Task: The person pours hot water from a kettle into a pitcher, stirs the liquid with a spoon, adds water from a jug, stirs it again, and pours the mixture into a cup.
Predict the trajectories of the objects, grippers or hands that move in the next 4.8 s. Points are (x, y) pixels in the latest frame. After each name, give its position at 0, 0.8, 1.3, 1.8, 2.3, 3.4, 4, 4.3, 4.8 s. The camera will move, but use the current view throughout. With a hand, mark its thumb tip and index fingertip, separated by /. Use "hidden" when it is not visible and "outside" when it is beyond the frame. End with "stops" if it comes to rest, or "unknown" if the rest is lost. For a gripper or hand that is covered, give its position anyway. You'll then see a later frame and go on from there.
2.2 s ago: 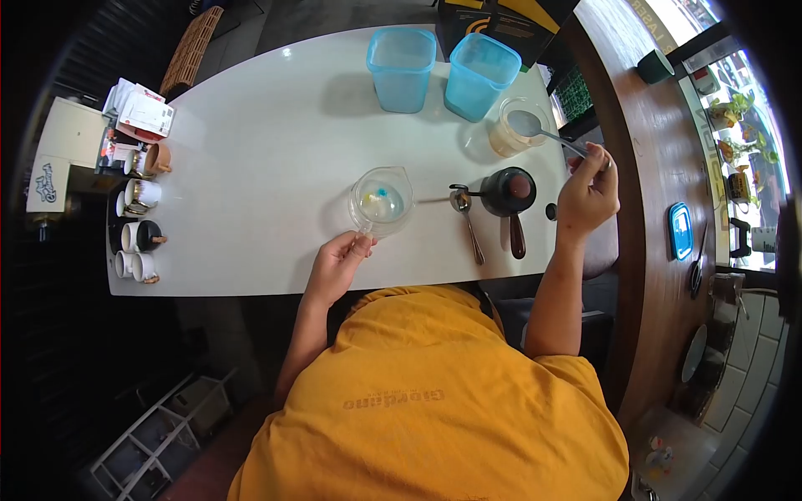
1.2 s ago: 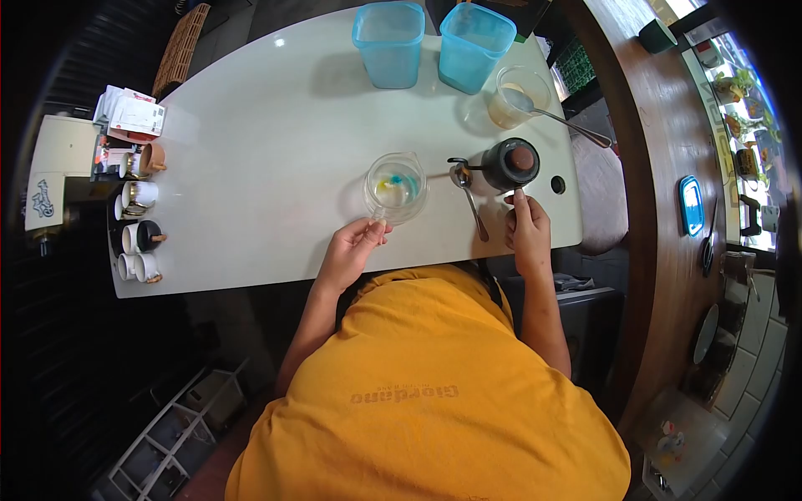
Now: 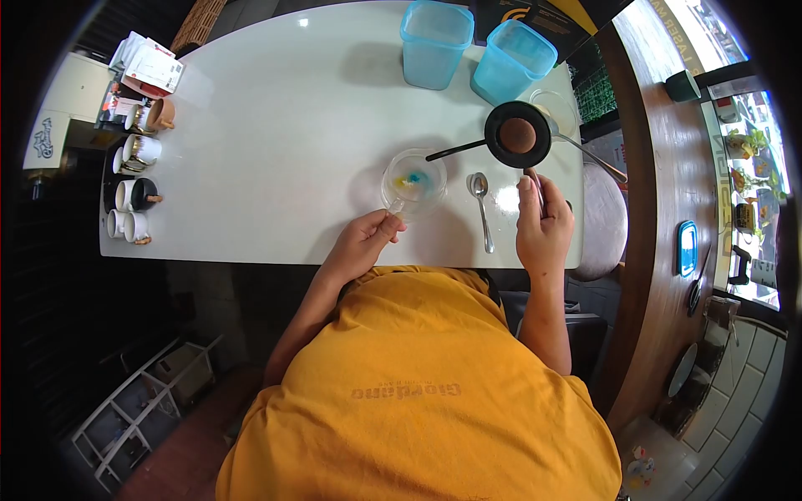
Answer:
left hand: (396, 219)/(401, 232) (397, 218)/(404, 231) (401, 221)/(406, 229) (398, 233)/(406, 242) (403, 226)/(410, 234) (395, 229)/(396, 242) (404, 233)/(408, 248) (405, 223)/(408, 231) (405, 235)/(412, 242)

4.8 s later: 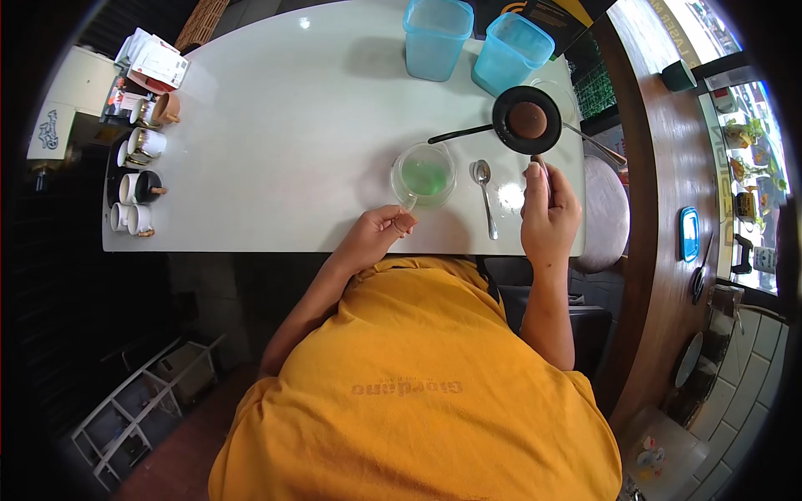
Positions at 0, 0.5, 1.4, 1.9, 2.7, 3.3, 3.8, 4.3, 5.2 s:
black gooseneck kettle with wooden handle: (526, 121) (548, 176) stops
small metal spoon: (486, 198) (486, 198) (486, 198) (486, 197) (454, 156) (438, 155) (437, 156) (427, 168) (416, 153)
right hand: (534, 169)/(530, 168) (559, 204)/(542, 212) (574, 233)/(579, 232) (488, 222)/(499, 225) (463, 159)/(462, 153) (441, 158)/(439, 150) (440, 158)/(437, 149) (436, 165)/(431, 159) (425, 162)/(426, 156)

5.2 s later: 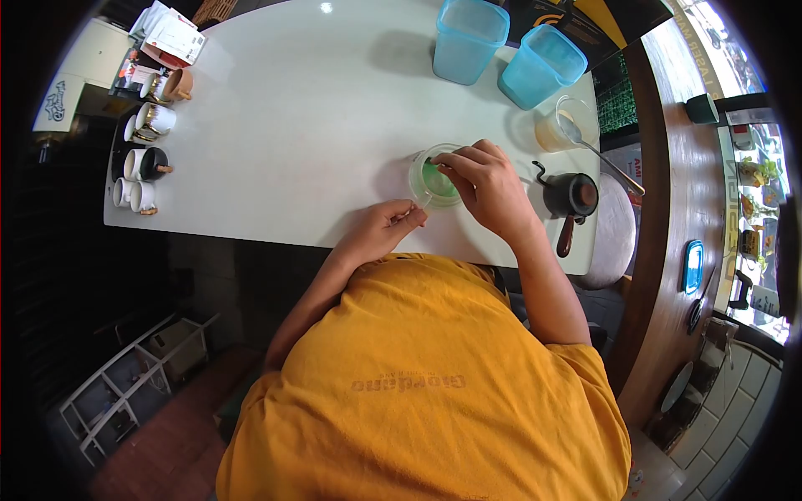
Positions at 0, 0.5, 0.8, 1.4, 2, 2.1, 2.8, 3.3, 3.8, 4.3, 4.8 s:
small metal spoon: (439, 160) (444, 166) (441, 181) (448, 181) (444, 181) (447, 169) (455, 177) (464, 176) (475, 163) stops
long metal serving spoon: (600, 154) (600, 154) (600, 154) (600, 154) (600, 154) (600, 154) (600, 154) (600, 154) (602, 156) (607, 153) (623, 158)
left hand: (422, 214)/(421, 222) (422, 215)/(419, 225) (422, 215)/(419, 225) (422, 215)/(419, 225) (421, 215)/(419, 225) (422, 213)/(419, 225) (419, 215)/(419, 223) (421, 214)/(419, 223) (420, 209)/(417, 205) (417, 206)/(412, 203) (421, 206)/(420, 215)
right hand: (447, 171)/(449, 165) (449, 172)/(446, 166) (448, 184)/(442, 176) (451, 173)/(450, 170) (450, 176)/(447, 171) (447, 170)/(443, 164) (463, 162)/(463, 150) (474, 162)/(480, 138) (621, 169)/(627, 171) (634, 163)/(622, 158) (656, 180)/(643, 170)

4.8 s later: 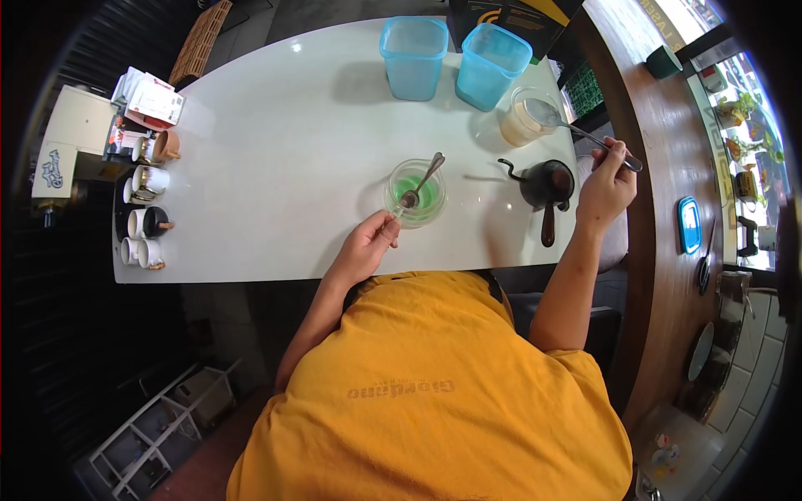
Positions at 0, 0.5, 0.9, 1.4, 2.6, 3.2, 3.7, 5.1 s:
clear glass pitcher with handle: (415, 193) (409, 187) (408, 188) (408, 189) (412, 187) (406, 180) (399, 181) (375, 192)
long metal serving spoon: (583, 133) (503, 181) (585, 138) (562, 125) (572, 128) (565, 140) (517, 163) (535, 54)
left hand: (396, 225)/(399, 233) (391, 218)/(392, 227) (390, 220)/(392, 230) (390, 222)/(392, 234) (392, 218)/(392, 233) (388, 211)/(390, 225) (383, 216)/(386, 230) (361, 229)/(368, 240)
right hand: (621, 145)/(606, 139) (551, 200)/(538, 195) (617, 165)/(606, 155) (585, 123)/(577, 121) (605, 130)/(593, 128) (620, 156)/(599, 151) (548, 183)/(539, 174) (557, 39)/(551, 50)

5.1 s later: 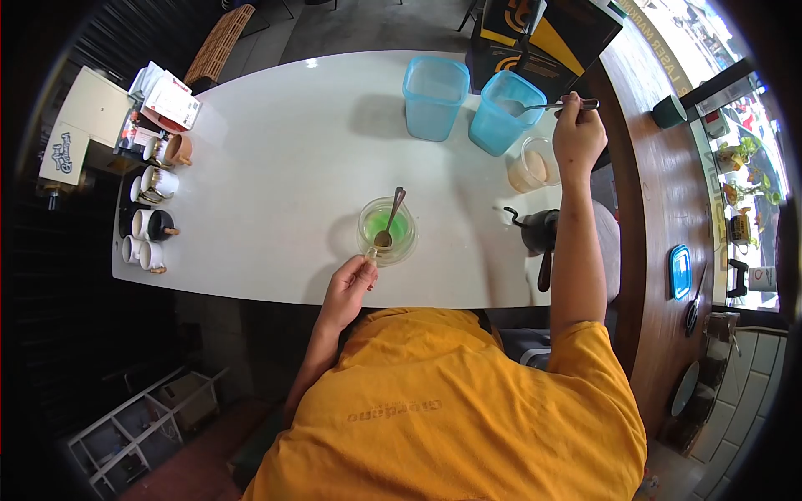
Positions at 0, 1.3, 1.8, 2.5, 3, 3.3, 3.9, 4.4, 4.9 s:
clear glass pitcher with handle: (386, 230) (384, 211) (381, 228) (362, 244) (388, 231) (396, 228) (389, 222) stops
black gooseneck kettle with wooden handle: (544, 233) (544, 233) (544, 233) (544, 233) (545, 230) (544, 231) (533, 204) (493, 193) (476, 186)
long metal serving spoon: (549, 106) (478, 180) (549, 134) (522, 121) stops
left hand: (371, 265)/(376, 275) (370, 246)/(373, 261) (365, 265)/(370, 277) (343, 286)/(340, 294) (365, 271)/(359, 272) (371, 266)/(365, 266) (371, 261)/(365, 262) (369, 255)/(368, 258) (366, 249)/(370, 261)
right hand: (573, 95)/(565, 105) (544, 190)/(524, 189) (598, 152)/(584, 143) (527, 114)/(538, 116) (549, 249)/(543, 260) (540, 252)/(527, 262) (535, 245)/(517, 255) (495, 237)/(495, 238) (480, 233)/(487, 230)

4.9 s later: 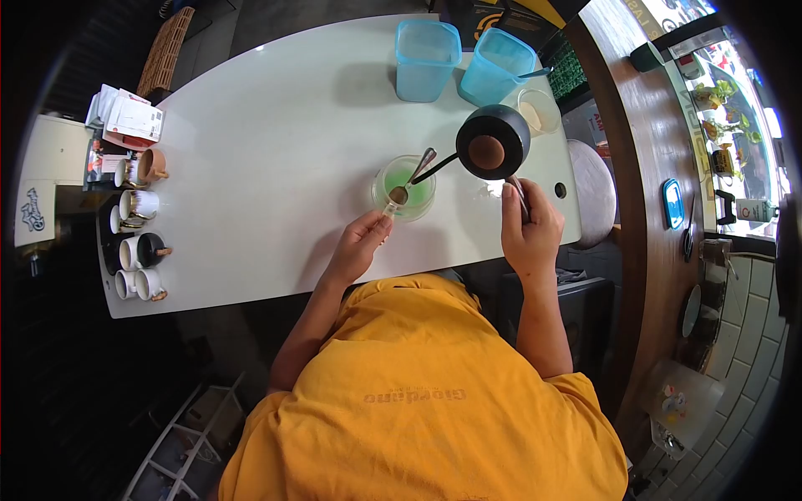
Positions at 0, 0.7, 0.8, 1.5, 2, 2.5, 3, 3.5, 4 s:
clear glass pitcher with handle: (403, 187) (401, 191) (400, 193) (400, 187) (410, 199) (407, 199) (410, 197) (423, 196) (441, 197)
black gooseneck kettle with wooden handle: (493, 143) (495, 141) (497, 140) (495, 145) (498, 143) (498, 147) (498, 151) (516, 157) (537, 149)
left hand: (387, 221)/(391, 232) (384, 225)/(389, 234) (382, 226)/(387, 235) (383, 224)/(390, 234) (389, 231)/(393, 241) (385, 233)/(388, 244) (392, 233)/(398, 243) (409, 231)/(412, 243) (426, 229)/(428, 241)

